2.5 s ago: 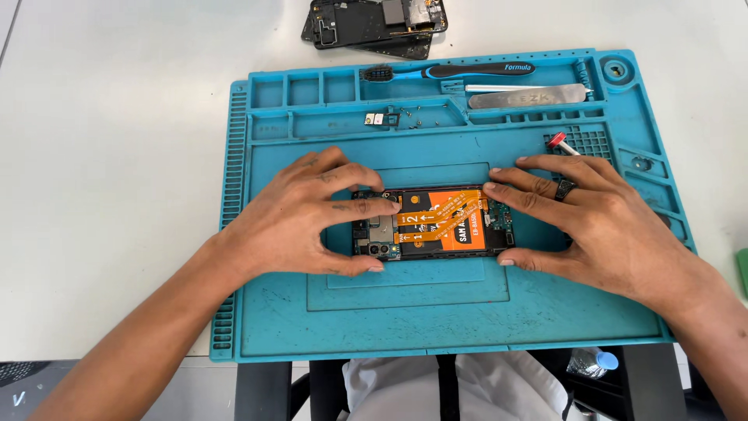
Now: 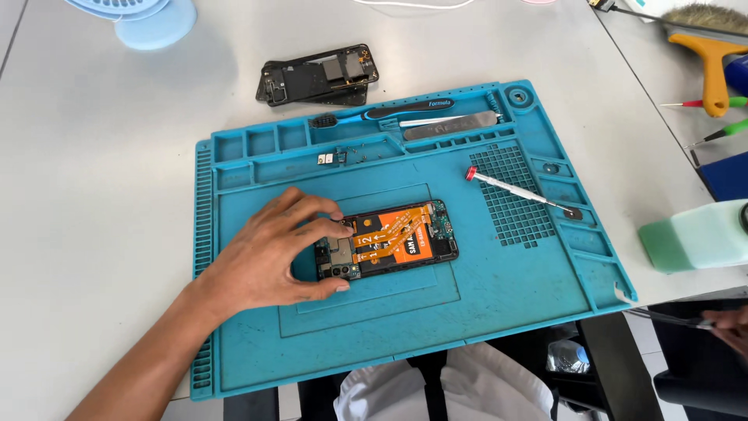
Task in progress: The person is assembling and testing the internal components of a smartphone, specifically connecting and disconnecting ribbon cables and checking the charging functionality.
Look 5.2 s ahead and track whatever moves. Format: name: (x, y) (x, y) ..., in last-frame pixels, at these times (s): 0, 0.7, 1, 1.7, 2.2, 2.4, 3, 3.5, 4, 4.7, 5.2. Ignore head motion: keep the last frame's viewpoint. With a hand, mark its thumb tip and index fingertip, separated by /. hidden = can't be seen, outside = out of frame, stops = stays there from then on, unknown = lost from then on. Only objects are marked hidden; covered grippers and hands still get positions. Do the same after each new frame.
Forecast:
black multi-head charging cable: hidden hidden (591, 156) (564, 197) (564, 197) (564, 197) (564, 197) (591, 154) (596, 138) (601, 119) (604, 106)

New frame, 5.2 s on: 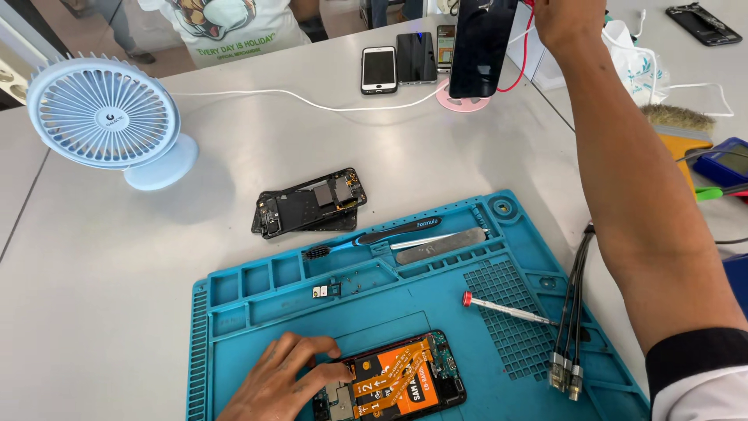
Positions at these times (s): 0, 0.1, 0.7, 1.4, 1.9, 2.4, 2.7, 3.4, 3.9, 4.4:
opened smartphone with orange battery: (390, 380) (390, 378) (392, 378) (390, 395) (380, 392) (390, 378) (397, 390) (408, 406) (411, 402) (410, 396)
black multi-head charging cable: (586, 240) (586, 237) (586, 236) (587, 252) (587, 252) (586, 282) (592, 293) (598, 307) (594, 295) (595, 294)
left hand: outside/(350, 372) outside/(351, 371) outside/(352, 371) outside/(352, 391) outside/(356, 358) outside/(392, 340) outside/(394, 364) (458, 408)/(409, 400) (458, 403)/(414, 397) (457, 398)/(415, 389)
right hand: (544, 9)/(539, 17) (558, 25)/(550, 31) (587, 28)/(565, 32) unknown

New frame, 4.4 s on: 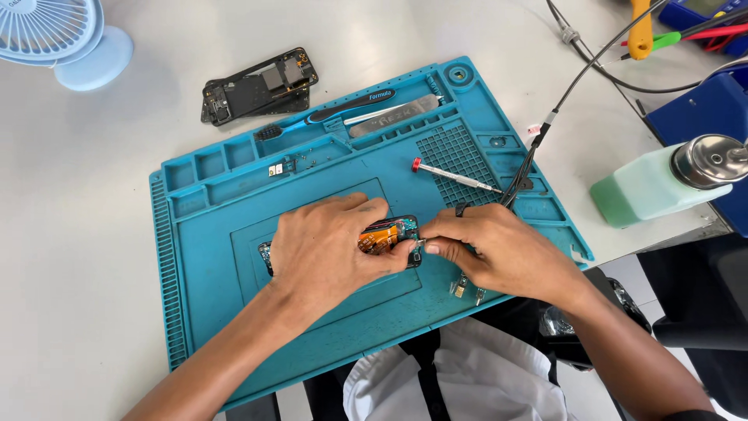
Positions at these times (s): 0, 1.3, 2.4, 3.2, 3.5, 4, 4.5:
opened smartphone with orange battery: (365, 242) (354, 247) (332, 265) (330, 266) (330, 270) (333, 271) (362, 238)
black multi-head charging cable: (540, 136) (541, 131) (524, 138) (521, 141) (524, 137) (528, 138) (565, 114)
left hand: (408, 241)/(369, 235) (361, 302)/(370, 208) (285, 294)/(314, 262) (284, 301)/(312, 264) (283, 300)/(314, 265) (290, 294)/(323, 262) (303, 273)/(296, 289)
right hand: (426, 248)/(417, 244) (413, 249)/(394, 223) (408, 229)/(381, 217) (409, 234)/(383, 221) (389, 238)/(366, 229) (396, 240)/(370, 233) (435, 241)/(435, 251)

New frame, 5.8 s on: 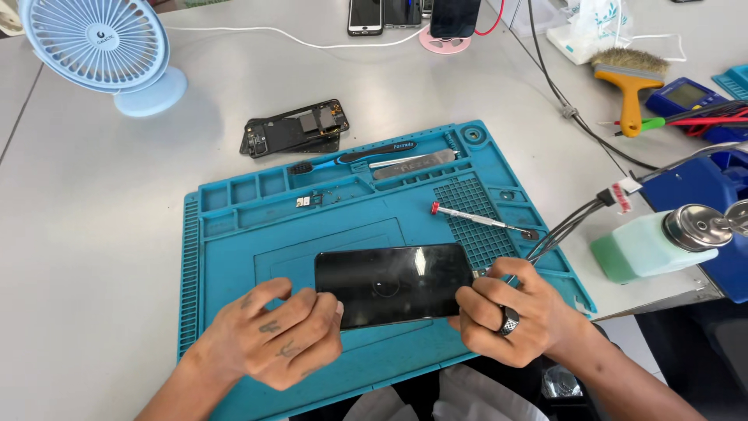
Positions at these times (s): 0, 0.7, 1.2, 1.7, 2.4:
opened smartphone with orange battery: (394, 284) (396, 286) (397, 287) (396, 286) (372, 259)
black multi-head charging cable: (610, 195) (594, 193) (595, 194) (594, 194) (571, 193)
left hand: (341, 312)/(329, 324) (337, 310)/(329, 321) (335, 309)/(333, 315) (331, 306)/(331, 314) (333, 277)/(346, 241)
right hand: (448, 309)/(477, 325) (452, 302)/(475, 321) (459, 294)/(471, 319) (461, 292)/(471, 317) (443, 255)/(442, 236)

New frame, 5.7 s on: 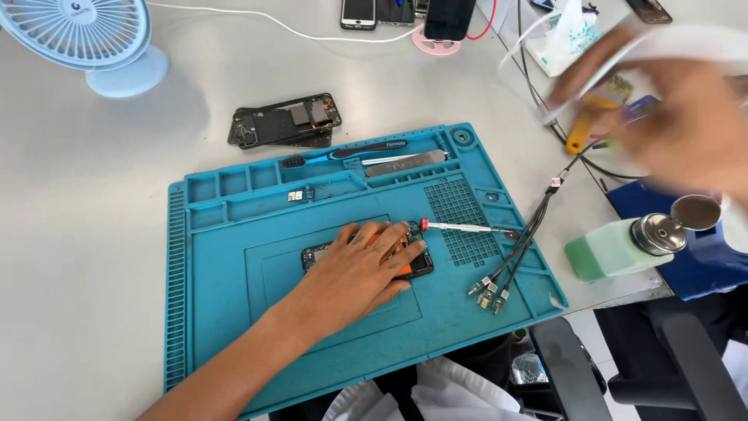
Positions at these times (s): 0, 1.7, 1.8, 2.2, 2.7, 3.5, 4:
opened smartphone with orange battery: (368, 257) (359, 250) (346, 245) (314, 239) (318, 242) (317, 247) (317, 250)
white charging cable: (573, 94) hidden (484, 202) (496, 151) stops
left hand: (404, 285)/(419, 243) (373, 283)/(385, 195) (372, 277)/(367, 179) (346, 245)/(331, 191) (347, 246)/(340, 193) (359, 234)/(340, 226) (364, 236)/(347, 221)

